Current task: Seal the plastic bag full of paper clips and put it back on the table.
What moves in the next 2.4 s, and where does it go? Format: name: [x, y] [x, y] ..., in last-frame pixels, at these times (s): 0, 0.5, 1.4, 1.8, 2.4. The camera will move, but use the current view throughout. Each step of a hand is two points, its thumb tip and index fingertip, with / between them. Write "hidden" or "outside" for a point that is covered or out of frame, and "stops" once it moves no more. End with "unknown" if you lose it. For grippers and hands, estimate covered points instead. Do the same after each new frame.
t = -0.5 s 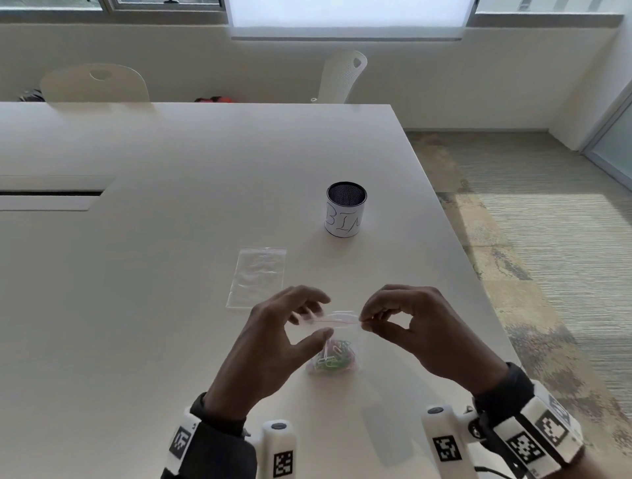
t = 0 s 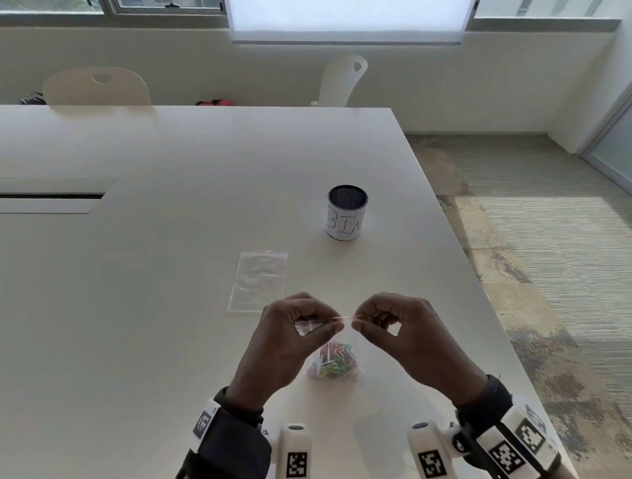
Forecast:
left hand: [341, 327]/[340, 325] [342, 329]/[345, 325] [336, 328]/[337, 329] [324, 325]/[323, 329] [314, 326]/[311, 328]
right hand: [357, 325]/[361, 330] [357, 328]/[359, 331] [359, 325]/[362, 329] [360, 321]/[363, 327] [362, 313]/[367, 319]

